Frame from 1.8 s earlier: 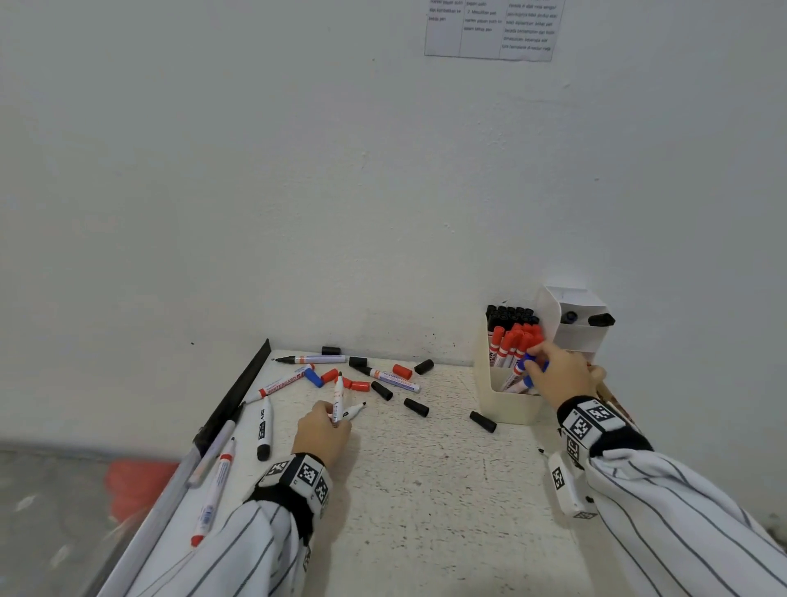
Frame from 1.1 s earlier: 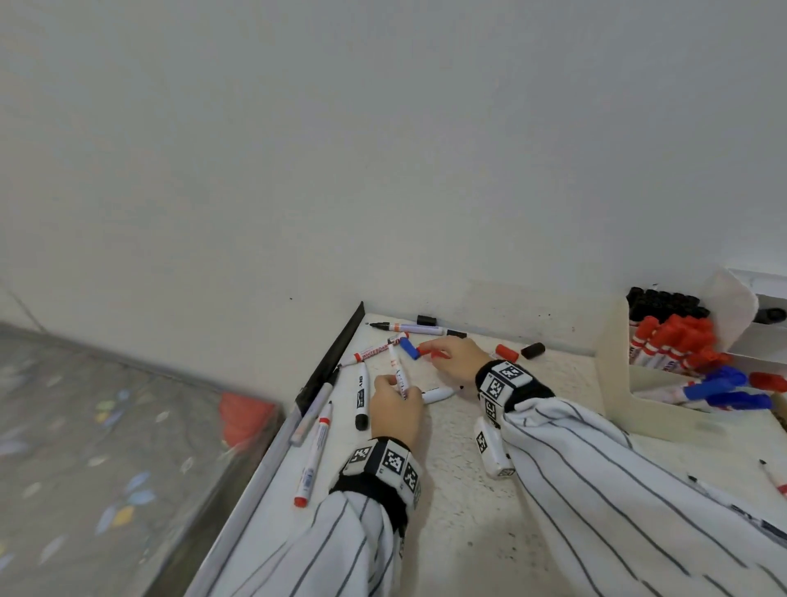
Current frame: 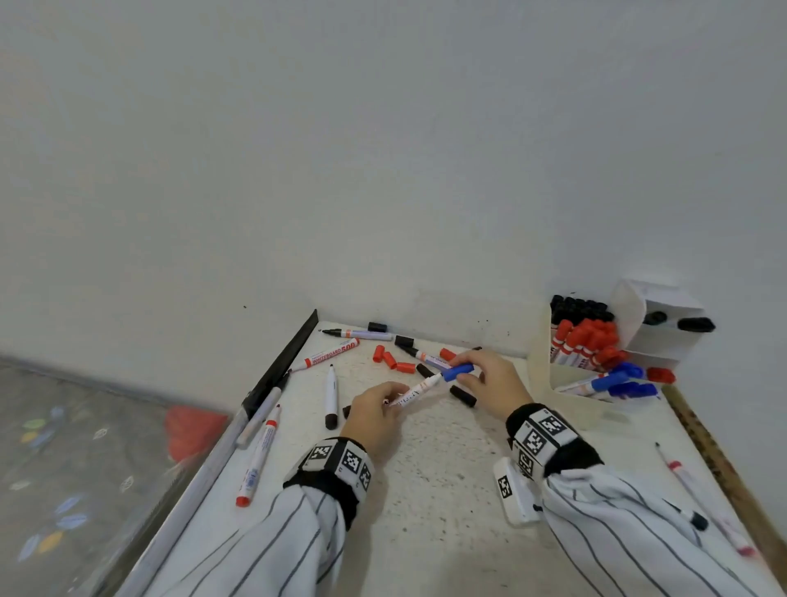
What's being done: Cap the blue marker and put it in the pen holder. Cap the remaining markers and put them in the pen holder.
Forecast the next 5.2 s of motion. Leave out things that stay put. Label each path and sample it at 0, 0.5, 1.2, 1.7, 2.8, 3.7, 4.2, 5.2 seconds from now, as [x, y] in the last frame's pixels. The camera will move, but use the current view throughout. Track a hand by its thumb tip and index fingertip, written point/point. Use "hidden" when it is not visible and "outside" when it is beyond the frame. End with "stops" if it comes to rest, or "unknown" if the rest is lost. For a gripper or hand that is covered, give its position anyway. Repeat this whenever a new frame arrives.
blue marker: [418, 390] [449, 414] [476, 465] [575, 414] [583, 383] [590, 382] stops
blue marker cap: [457, 370] [479, 404] [498, 465] [605, 395] [594, 378] stops
black whiteboard marker: [352, 410] [352, 410] [400, 444] [427, 463] [404, 436] [392, 428] [360, 388] [374, 390]
wide black marker cap: [475, 354] [475, 354] [475, 354] [475, 354] [475, 354] [475, 354] [475, 354] [489, 340]
slim black marker cap: [538, 422] [538, 422] [538, 422] [538, 422] [538, 422] [504, 409] [500, 405] [492, 398]
left hand: [404, 402]/[412, 389] [451, 426]/[456, 412] [471, 465]/[472, 479] [424, 459]/[421, 436] [397, 407]/[392, 391] [391, 403]/[384, 389] [362, 374]/[358, 361] [370, 390]/[379, 379]
right hand: [458, 375]/[449, 365] [481, 393]/[480, 401] [500, 451]/[496, 468] [592, 399]/[595, 394] [610, 385]/[605, 369] [502, 432]/[500, 406] [482, 380]/[475, 358] [485, 334]/[488, 331]

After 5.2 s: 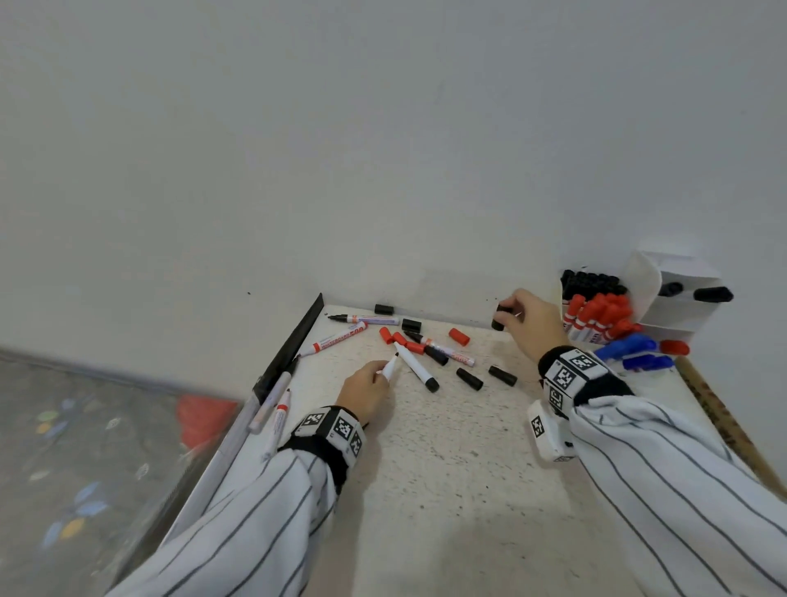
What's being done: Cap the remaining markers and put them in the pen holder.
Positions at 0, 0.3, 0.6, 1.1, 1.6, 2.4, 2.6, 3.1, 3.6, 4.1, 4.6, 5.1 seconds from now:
black whiteboard marker: [387, 372] [413, 383] [466, 422] [485, 444] [480, 430] [472, 430] [473, 429] [471, 425] [475, 428] [486, 430] [492, 433] [483, 432]
wide black marker cap: [502, 318] [533, 349] [549, 403] [520, 435] [507, 419] [494, 422] [493, 419] [498, 412] [506, 417] [502, 419] stops
left hand: [382, 372]/[390, 360] [407, 386]/[415, 372] [475, 428]/[478, 407] [491, 449]/[498, 428] [476, 436]/[484, 412] [479, 431]/[478, 412] [483, 427]/[483, 421] [474, 426]/[478, 411] [485, 431]/[482, 412] [495, 422]/[493, 446] [500, 426]/[497, 457] [499, 426]/[492, 451]
right hand: [498, 312]/[500, 309] [532, 349]/[525, 328] [558, 410]/[545, 391] [525, 441]/[516, 424] [511, 424]/[504, 404] [491, 397]/[505, 434] [491, 399]/[498, 425] [496, 393]/[491, 402] [499, 384]/[508, 422] [502, 389]/[506, 417] [505, 393]/[513, 422] [502, 396]/[511, 422]

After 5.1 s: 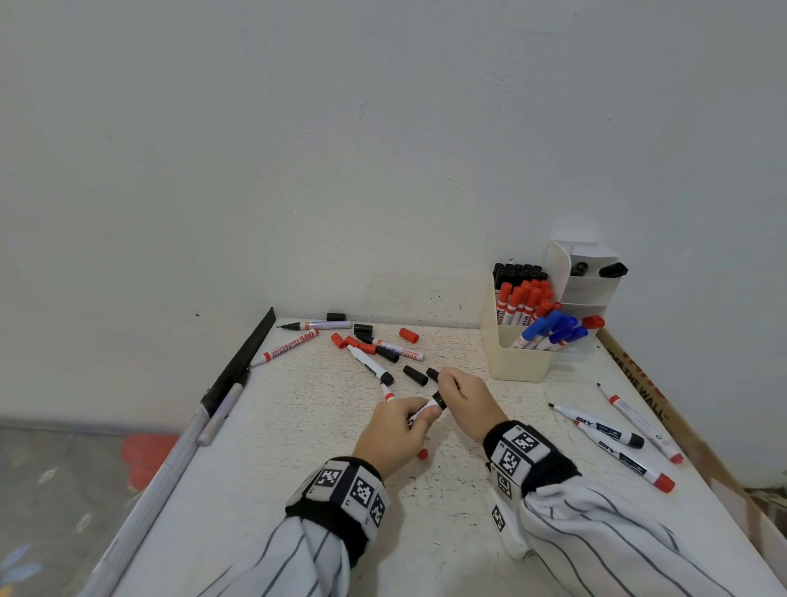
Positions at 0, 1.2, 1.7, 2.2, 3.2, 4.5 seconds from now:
black whiteboard marker: [425, 410] [635, 248] [609, 237] [596, 245] [623, 245] hidden
wide black marker cap: [440, 399] [660, 243] [640, 230] [626, 233] [652, 237] hidden
red marker: [403, 420] [394, 408] [396, 412] [397, 412] [392, 387] [352, 366]
left hand: [439, 402]/[435, 427] [397, 407]/[397, 400] [397, 404]/[395, 396] [399, 403]/[395, 396] [394, 387]/[393, 375] [353, 372]/[346, 362]
right hand: [441, 375]/[448, 396] [661, 244]/[665, 229] [646, 234]/[646, 214] [637, 235]/[630, 217] [666, 242]/[652, 224] [435, 326]/[417, 320]

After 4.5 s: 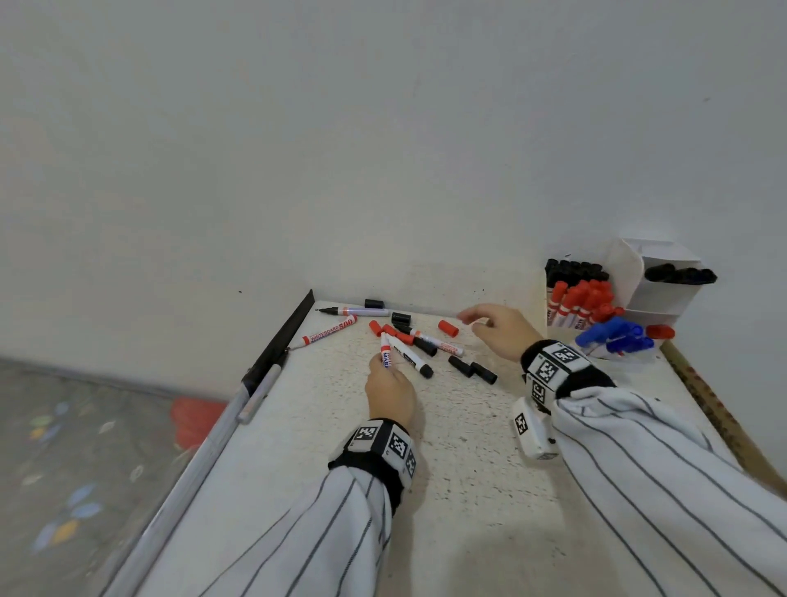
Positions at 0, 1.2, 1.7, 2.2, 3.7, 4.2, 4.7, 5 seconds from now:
black whiteboard marker: [409, 357] [409, 357] [409, 357] [409, 357] [402, 373] [408, 369] [419, 373] [418, 371]
red marker: [387, 358] [429, 362] [451, 367] [460, 368] [562, 288] [617, 264] [584, 293] [576, 276]
red marker cap: [405, 337] [462, 334] [469, 355] [468, 356] [575, 264] [633, 232] [600, 263] [595, 256]
left hand: [389, 365]/[382, 353] [424, 368]/[425, 353] [447, 373]/[451, 361] [458, 369]/[470, 386] [402, 386]/[388, 373] [413, 366]/[404, 371] [420, 370]/[413, 370] [419, 369]/[411, 368]
right hand: [477, 324]/[458, 316] [462, 337]/[450, 326] [468, 340]/[473, 356] [463, 328]/[478, 357] [568, 260]/[577, 258] [636, 229]/[628, 220] [596, 264]/[601, 253] [594, 250]/[599, 250]

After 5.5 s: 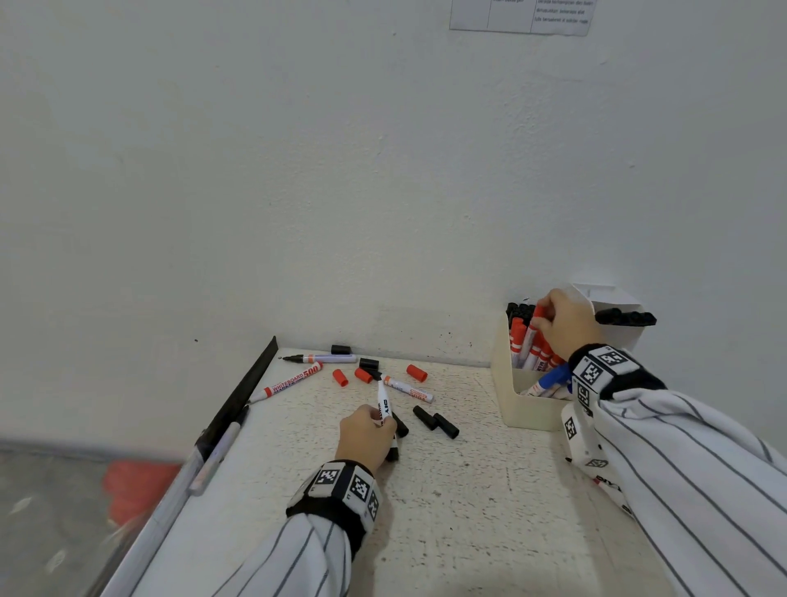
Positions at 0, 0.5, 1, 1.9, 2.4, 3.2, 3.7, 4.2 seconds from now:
black whiteboard marker: [386, 416] [380, 410] [351, 393] [353, 397] [362, 398] [418, 422] stops
wide black marker cap: [369, 363] [369, 363] [369, 363] [368, 363] [384, 346] [457, 401] [446, 399] [442, 410]
red marker cap: [539, 314] [521, 327] hidden hidden hidden hidden hidden hidden
left hand: [387, 414]/[379, 411] [382, 409]/[373, 406] [357, 401]/[351, 400] [360, 404]/[351, 400] [367, 403]/[358, 397] [414, 422]/[418, 419] [418, 419]/[420, 408] [412, 425]/[416, 418]
right hand: [536, 317]/[540, 312] [523, 333]/[522, 325] [425, 430]/[415, 415] [365, 370]/[362, 358] [377, 350]/[376, 344] [457, 410]/[444, 394] [448, 408]/[438, 396] [446, 415]/[440, 406]

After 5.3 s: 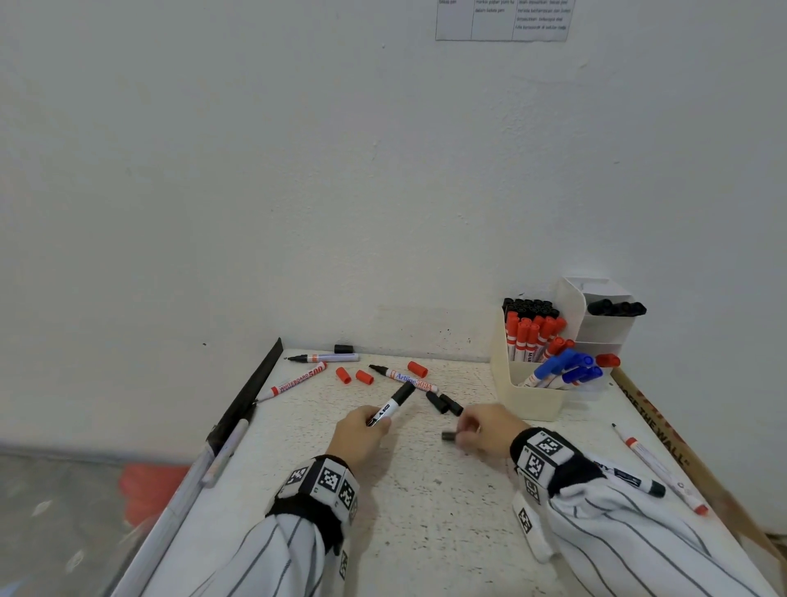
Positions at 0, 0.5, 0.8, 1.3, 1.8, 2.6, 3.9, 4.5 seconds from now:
black whiteboard marker: [386, 409] [380, 422] [407, 431] [410, 441] [412, 444] [387, 454] [481, 354] [632, 295]
wide black marker cap: [403, 393] [397, 406] [430, 419] [433, 433] [431, 436] [400, 444] [499, 326] [669, 288]
slim black marker cap: [451, 436] [461, 399] stops
pale black-tipped marker: [226, 452] [226, 452] [226, 452] [226, 452] [226, 452] [226, 452] [216, 442] [311, 398]
left hand: [386, 415]/[386, 413] [378, 428]/[380, 434] [410, 432]/[410, 433] [413, 440]/[416, 440] [414, 442]/[412, 449] [395, 437]/[395, 471] [247, 444]/[236, 434] [320, 409]/[304, 413]
right hand: [455, 438]/[457, 434] [470, 406]/[464, 394] [422, 390]/[439, 420] [424, 414]/[430, 430] [424, 408]/[440, 442] [402, 416]/[410, 443] [492, 325]/[493, 310] [667, 289]/[676, 274]

